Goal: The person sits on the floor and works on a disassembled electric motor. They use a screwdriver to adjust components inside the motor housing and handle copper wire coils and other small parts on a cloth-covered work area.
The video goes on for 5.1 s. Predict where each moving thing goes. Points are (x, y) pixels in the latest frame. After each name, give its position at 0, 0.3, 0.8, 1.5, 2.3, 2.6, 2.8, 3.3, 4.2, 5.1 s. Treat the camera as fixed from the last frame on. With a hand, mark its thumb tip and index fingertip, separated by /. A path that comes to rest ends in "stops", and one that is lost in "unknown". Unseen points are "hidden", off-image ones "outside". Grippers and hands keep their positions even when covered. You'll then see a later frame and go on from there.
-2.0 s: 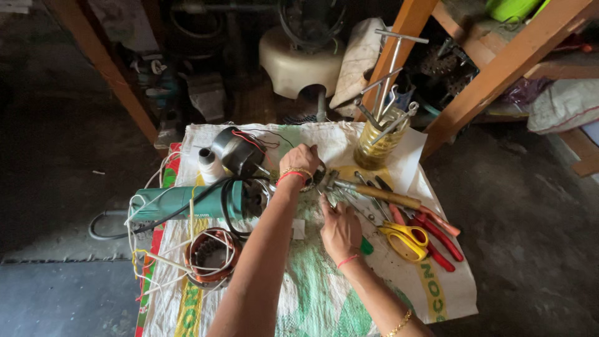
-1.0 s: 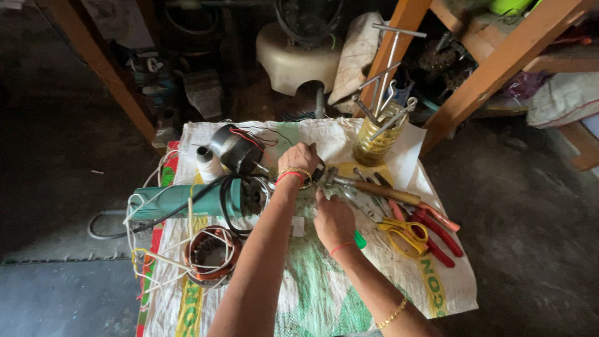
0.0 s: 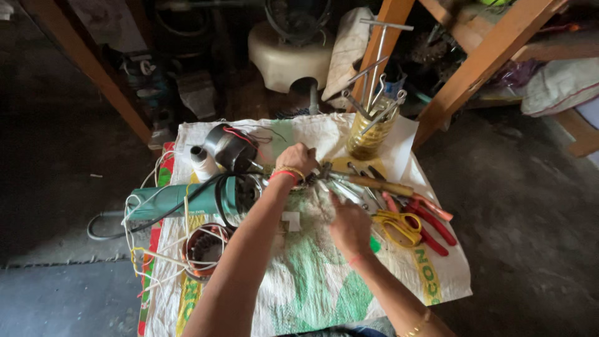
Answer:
brown motor stator ring with white slot liners: (310, 174) (308, 175) (293, 174) (289, 177) (288, 176) (286, 174) hidden hidden (305, 173) (299, 174)
left hand: (315, 150)/(305, 157) (313, 155)/(307, 158) (292, 176)/(285, 162) (293, 185)/(286, 165) (294, 183)/(287, 164) (293, 180)/(287, 164) (289, 184)/(279, 176) (288, 180)/(280, 170) (287, 167)/(276, 161) (290, 187)/(278, 170)
right hand: (336, 213)/(331, 190) (298, 189)/(319, 161) (291, 183)/(296, 154) (283, 188)/(297, 155) (282, 192)/(293, 161) (291, 187)/(292, 156) (271, 159)/(274, 145) (265, 161)/(263, 165) (212, 203)/(215, 181) (200, 234)/(196, 210)

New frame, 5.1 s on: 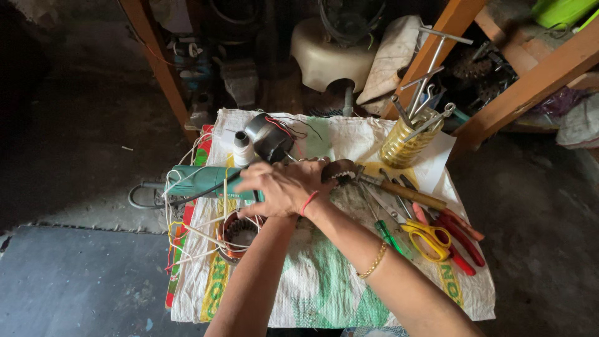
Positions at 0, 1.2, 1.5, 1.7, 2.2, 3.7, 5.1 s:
brown motor stator ring with white slot liners: (339, 172) (350, 172) (346, 172) (343, 173) (337, 173) hidden (328, 181)
teal angle grinder with black cord: (228, 183) (247, 182) (248, 181) (248, 181) (244, 178) (238, 173) (240, 172)
left hand: (328, 183)/(318, 165) (227, 193)/(243, 161) (238, 196)/(242, 159) (237, 191)/(244, 162) (225, 185)/(237, 163) (304, 205)/(293, 161) (333, 241)/(327, 224)
right hand: (243, 214)/(241, 191) (300, 168)/(320, 167) (315, 166)/(337, 150) (317, 172)/(335, 157) (323, 180)/(329, 160) (325, 190)/(322, 143) (308, 190)/(344, 167)

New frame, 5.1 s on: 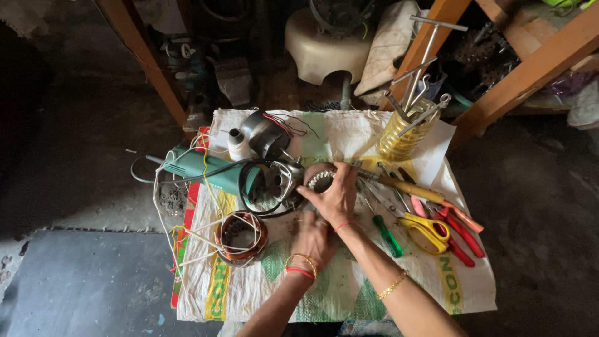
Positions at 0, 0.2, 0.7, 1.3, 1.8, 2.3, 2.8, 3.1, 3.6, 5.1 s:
small white insulation paper piece: (311, 213) (311, 213) (311, 213) (311, 213) (311, 213) (311, 213) (311, 213) (311, 213) (321, 213) (325, 208)
left hand: (330, 238)/(323, 221) (319, 222)/(298, 199) (316, 224)/(294, 195) (316, 223)/(293, 193) (315, 224)/(294, 196) (315, 222)/(295, 196) (300, 217)/(291, 204) (295, 213)/(290, 208) (313, 220)/(307, 218) (320, 206)/(318, 207)
right hand: (300, 189)/(335, 164) (302, 185)/(337, 161) (298, 189)/(337, 160) (304, 186)/(337, 158) (299, 190)/(334, 158) (299, 195)/(335, 158) (346, 198)/(345, 190) (315, 215)/(316, 199) (325, 211)/(327, 210) (328, 207)/(329, 205)

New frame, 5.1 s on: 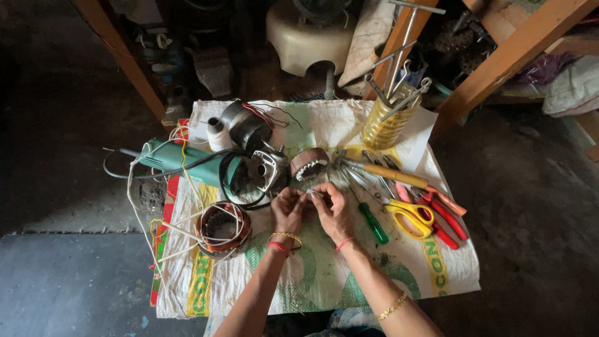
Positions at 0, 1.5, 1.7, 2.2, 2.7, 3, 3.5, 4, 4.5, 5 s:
left hand: (305, 195)/(304, 196) (311, 197)/(307, 198) (312, 197)/(308, 198) (312, 196)/(307, 199) (311, 195)/(304, 198) (313, 194)/(307, 199) (316, 201)/(311, 201) (305, 193)/(301, 192) stops

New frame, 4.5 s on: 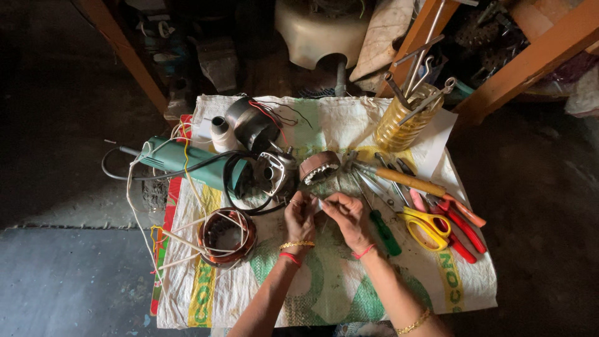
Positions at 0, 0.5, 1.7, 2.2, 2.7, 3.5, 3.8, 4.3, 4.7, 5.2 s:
yellow-handled scissors: (416, 219) (416, 219) (416, 219) (416, 219) (426, 218) (420, 240) (413, 229) stops
green-handled screwdriver: (377, 220) (377, 220) (377, 220) (377, 220) (389, 220) (414, 220) (393, 208) stops
left hand: (316, 202)/(313, 200) (315, 199)/(313, 202) (328, 205)/(327, 202) (345, 196)/(345, 193) (331, 228)/(337, 211) (330, 233)/(337, 219) (334, 231)/(338, 211) (334, 228)/(338, 209) (335, 228)/(337, 213) (337, 225)/(341, 212)
right hand: (324, 205)/(324, 209) (321, 206)/(326, 208) (340, 215)/(336, 210) (356, 213)/(354, 203) (377, 185)/(381, 168) (372, 206)/(371, 199) (361, 215)/(354, 210) (361, 218)/(354, 213) (361, 219)/(356, 215) (355, 217)/(353, 209)

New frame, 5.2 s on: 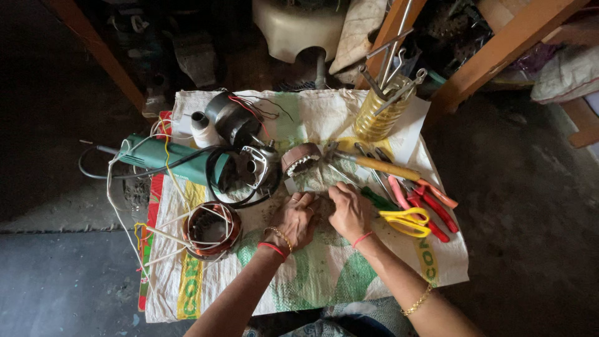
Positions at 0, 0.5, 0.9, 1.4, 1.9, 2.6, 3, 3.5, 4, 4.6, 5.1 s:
yellow-handled scissors: (389, 217) (386, 218) (385, 219) (389, 213) (385, 215) (388, 222) (388, 221) (387, 221) (403, 231) stops
left hand: (319, 215)/(323, 202) (316, 218)/(324, 199) (317, 217)/(323, 197) (314, 219)/(319, 204) (318, 216)/(319, 199) (304, 218)/(317, 175) (312, 216)/(302, 173) (312, 212)/(303, 171) (304, 210)/(300, 180) (310, 203)/(307, 185) (312, 184)/(314, 180)
right hand: (337, 207)/(334, 199) (337, 200)/(332, 196) (332, 199)/(332, 193) (340, 201)/(338, 196) (337, 197)/(332, 192) (340, 205)/(337, 201) (340, 207)/(335, 201) (339, 208)/(334, 204) (331, 197)/(327, 188) (331, 188)/(334, 187) (327, 188)/(329, 187)

